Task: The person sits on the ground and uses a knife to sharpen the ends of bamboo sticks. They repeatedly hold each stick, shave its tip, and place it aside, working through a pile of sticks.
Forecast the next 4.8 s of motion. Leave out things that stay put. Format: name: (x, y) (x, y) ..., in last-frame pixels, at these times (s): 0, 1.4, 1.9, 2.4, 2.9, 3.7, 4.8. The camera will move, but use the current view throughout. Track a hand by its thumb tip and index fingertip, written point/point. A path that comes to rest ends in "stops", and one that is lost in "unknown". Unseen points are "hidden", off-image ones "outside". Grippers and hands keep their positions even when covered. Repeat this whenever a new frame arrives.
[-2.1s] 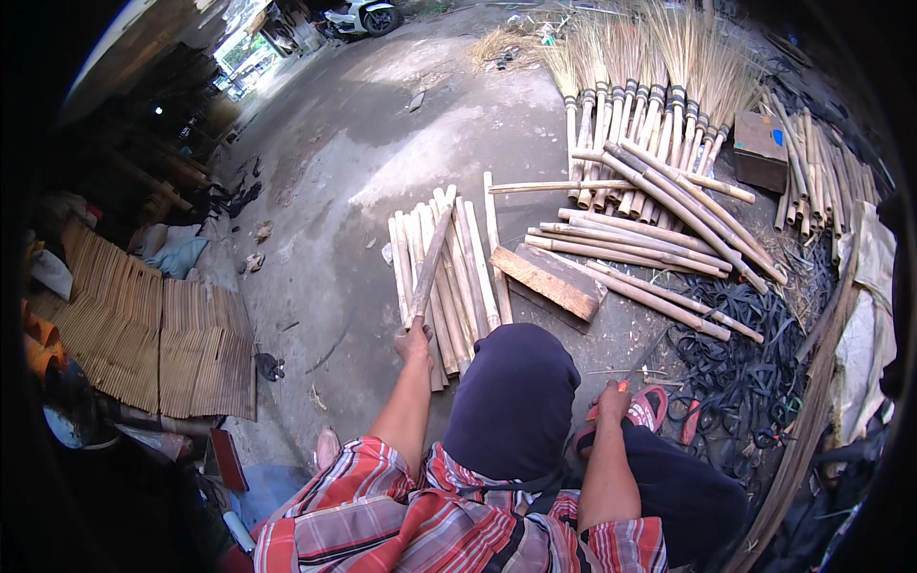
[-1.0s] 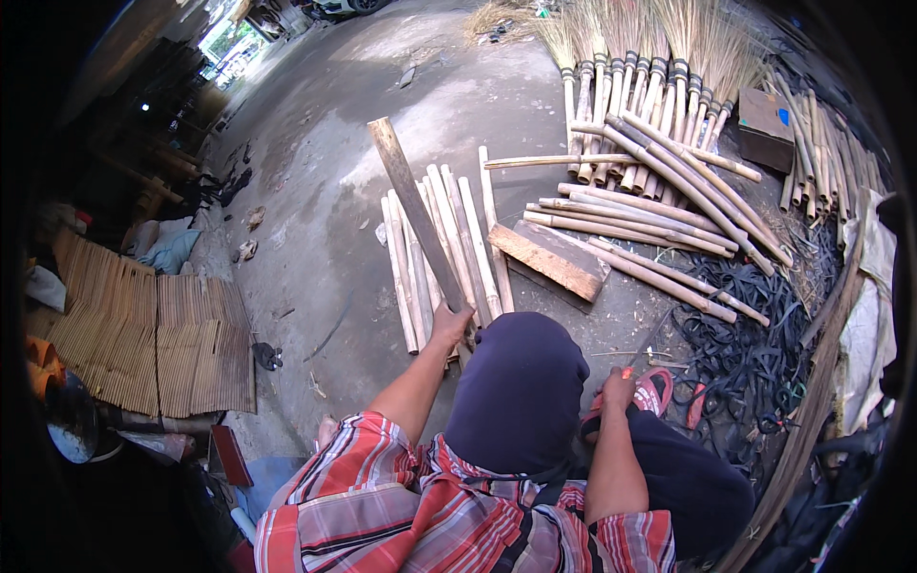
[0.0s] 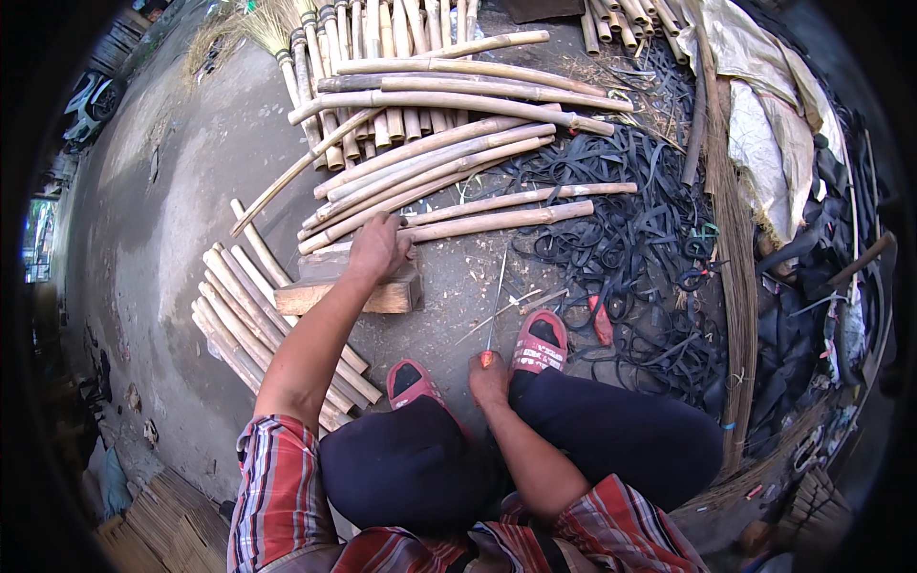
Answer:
large knife with orange handle: (496, 304) (590, 249) (609, 235) (419, 272) (398, 294) (397, 292) (356, 284)
thick bamboo stick: (490, 223) (472, 274) (516, 398) outside (192, 470) (185, 469) (170, 472)
left hand: (409, 238)/(399, 220) (407, 196)/(397, 190) (590, 489)/(580, 361) unknown
right hand: (474, 357)/(478, 361) (569, 284)/(520, 259) (524, 295)/(505, 258) (425, 334)/(440, 324) (403, 344)/(419, 344) (393, 342)/(409, 344) (380, 337)/(397, 339)

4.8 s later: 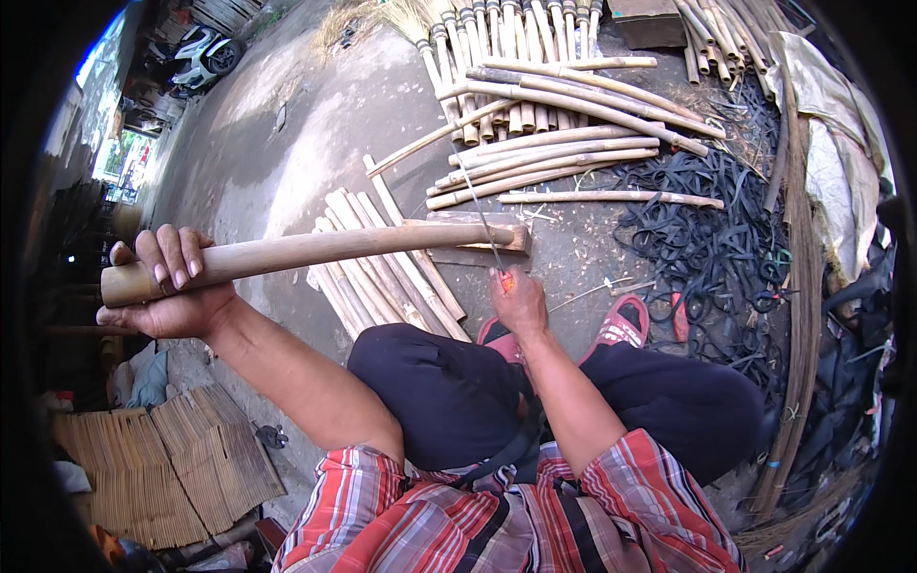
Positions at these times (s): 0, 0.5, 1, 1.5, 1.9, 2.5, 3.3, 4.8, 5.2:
large knife with orange handle: (483, 226) (525, 232) (483, 226) (471, 229) (510, 238) (524, 250) (595, 244) (424, 211) (429, 212)
thick bamboo stick: (315, 249) (321, 245) (332, 251) (329, 265) (320, 213) (373, 270) hidden hidden hidden
slender bamboo stick: (616, 196) (616, 196) (616, 196) (616, 196) (616, 196) (616, 196) (621, 193) (369, 248) (386, 213)
left hand: (100, 333)/(118, 246) (101, 336)/(122, 252) (112, 302)/(138, 277) (113, 321)/(146, 317) (166, 219)/(198, 167) (392, 276)/(379, 284) (525, 208)/(524, 192) (144, 218)/(172, 199) (126, 258)/(177, 223)
right hand: (493, 274)/(505, 283) (517, 279)/(524, 286) (494, 279)/(504, 284) (493, 285)/(503, 286) (515, 289)/(522, 291) (535, 302)/(544, 307) (570, 288)/(570, 301) (455, 281)/(469, 281) (464, 273)/(476, 279)

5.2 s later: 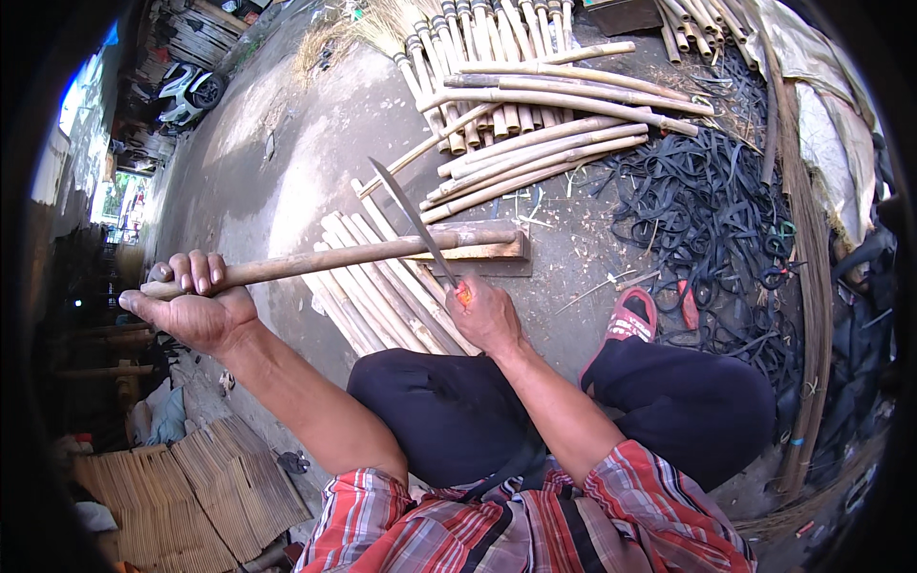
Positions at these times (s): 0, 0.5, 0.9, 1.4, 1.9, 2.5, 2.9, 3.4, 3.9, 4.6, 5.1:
large knife with orange handle: (420, 229) (482, 226) (436, 213) (428, 203) (471, 219) (460, 229) (460, 245) (436, 234) (460, 225) (510, 246) (519, 244)
slender bamboo stick: (341, 258) (323, 243) (339, 232) (344, 227) (340, 236) (369, 243) (375, 255) (410, 253) (414, 268) (345, 191) (387, 280)
left hand: (125, 311)/(168, 273) (128, 301)/(173, 303) (127, 309)/(175, 314) (121, 305)/(174, 311) (122, 305)/(164, 288) (122, 292)/(160, 306) (109, 307)/(155, 306) (109, 294)/(155, 308) (109, 295)/(159, 319) (375, 178)/(372, 169) (394, 287)/(389, 294)
right hand: (462, 287)/(476, 291) (473, 276)/(487, 283) (462, 276)/(477, 278) (469, 275)/(482, 279) (487, 278)/(498, 284) (468, 289)/(483, 294) (474, 299)/(483, 301) (468, 292)/(478, 293) (477, 285)/(488, 292) (520, 299)/(526, 303) (531, 300)/(538, 310)

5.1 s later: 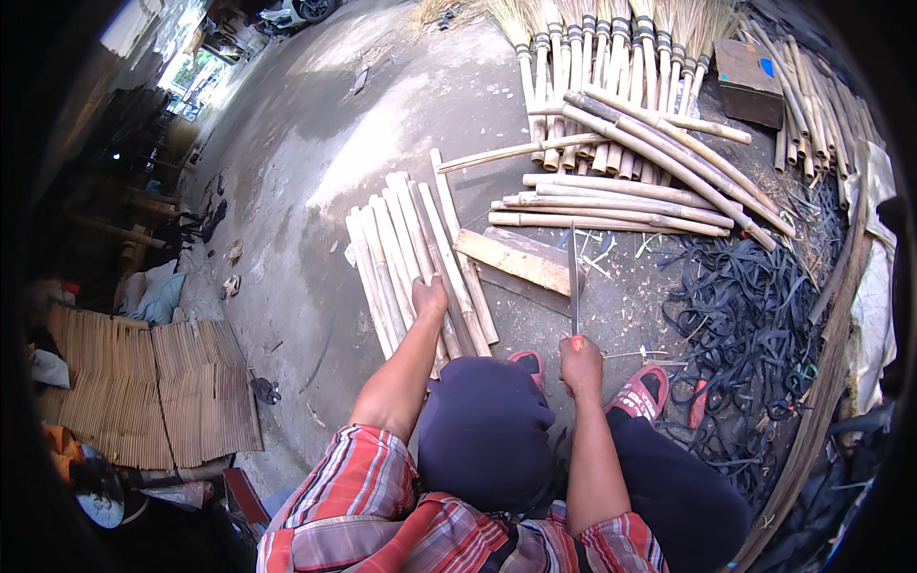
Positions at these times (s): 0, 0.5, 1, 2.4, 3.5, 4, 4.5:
large knife with orange handle: (575, 284) (571, 289) (570, 292) (828, 303) (674, 273) (596, 259) (577, 238)
long thin yellowish bamboo stick: (519, 149) (519, 149) (521, 142) (751, 336) (569, 273) (613, 315) (620, 321)
left hand: (437, 271)/(428, 276) (459, 188)/(455, 197) (465, 140)/(476, 145) (664, 318)/(660, 241) (431, 81)/(450, 141) (336, 121)/(394, 140) (321, 140)/(413, 162)
right hand: (564, 341)/(565, 352) (560, 343)/(564, 355) (558, 345)/(561, 356) (726, 322)/(729, 322) (636, 326)/(643, 334) (575, 314)/(579, 325) (578, 318)/(581, 327)

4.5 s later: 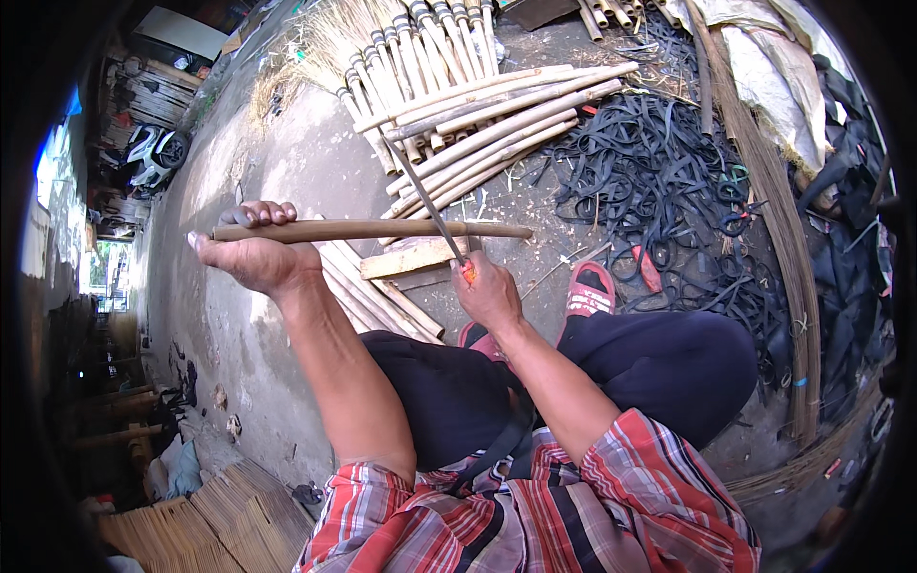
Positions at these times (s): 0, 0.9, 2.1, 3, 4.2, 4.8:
large knife with orange handle: (430, 208) (487, 222) (414, 228) (449, 208) (539, 240) (521, 247)
long thin yellowish bamboo stick: (380, 228) (385, 237) (385, 238) (388, 234) (344, 201) (288, 168)
left hand: (193, 246)/(244, 228) (191, 264)/(235, 234) (195, 263)/(239, 233) (191, 258)/(240, 216) (258, 168)/(280, 158) (256, 180)/(295, 164)
right hand: (471, 267)/(483, 272) (484, 268)/(496, 275) (468, 282)/(479, 280) (477, 271)/(489, 277) (527, 276)/(552, 251) (428, 275)/(439, 261)

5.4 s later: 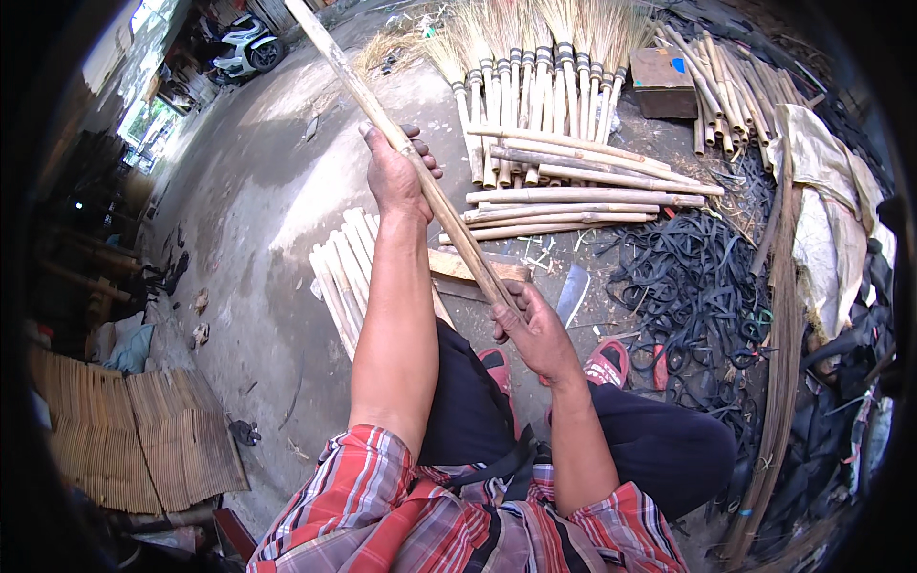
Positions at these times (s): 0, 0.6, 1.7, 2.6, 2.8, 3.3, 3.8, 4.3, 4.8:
long thin yellowish bamboo stick: (404, 150) (445, 146) (471, 135) (433, 215) (437, 218) (448, 179) (429, 172) (518, 191) (564, 186)
left hand: (357, 127)/(411, 132) (412, 118)/(458, 145) (457, 117)/(492, 138) (301, 145)/(368, 144) (297, 146)/(363, 152) (405, 128)/(427, 133) (402, 128)/(409, 134) (453, 137)/(449, 142) (470, 143)/(467, 149)
right hand: (493, 306)/(495, 287) (512, 292)/(526, 279) (504, 302)/(517, 310) (544, 332)/(556, 329) (542, 332)/(553, 332) (531, 315)/(546, 308) (521, 304)/(538, 310) (532, 293)/(524, 303) (566, 282)/(543, 300)

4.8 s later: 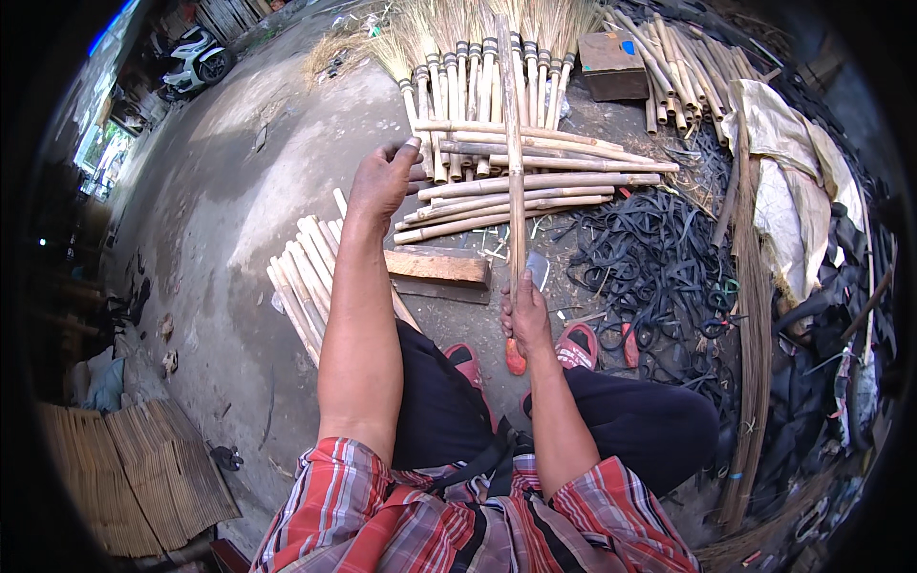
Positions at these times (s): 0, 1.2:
long thin yellowish bamboo stick: (516, 175) (484, 147)
left hand: (417, 139)/(415, 145) (494, 174)/(482, 166)
right hand: (526, 270)/(504, 290) (510, 268)/(484, 288)

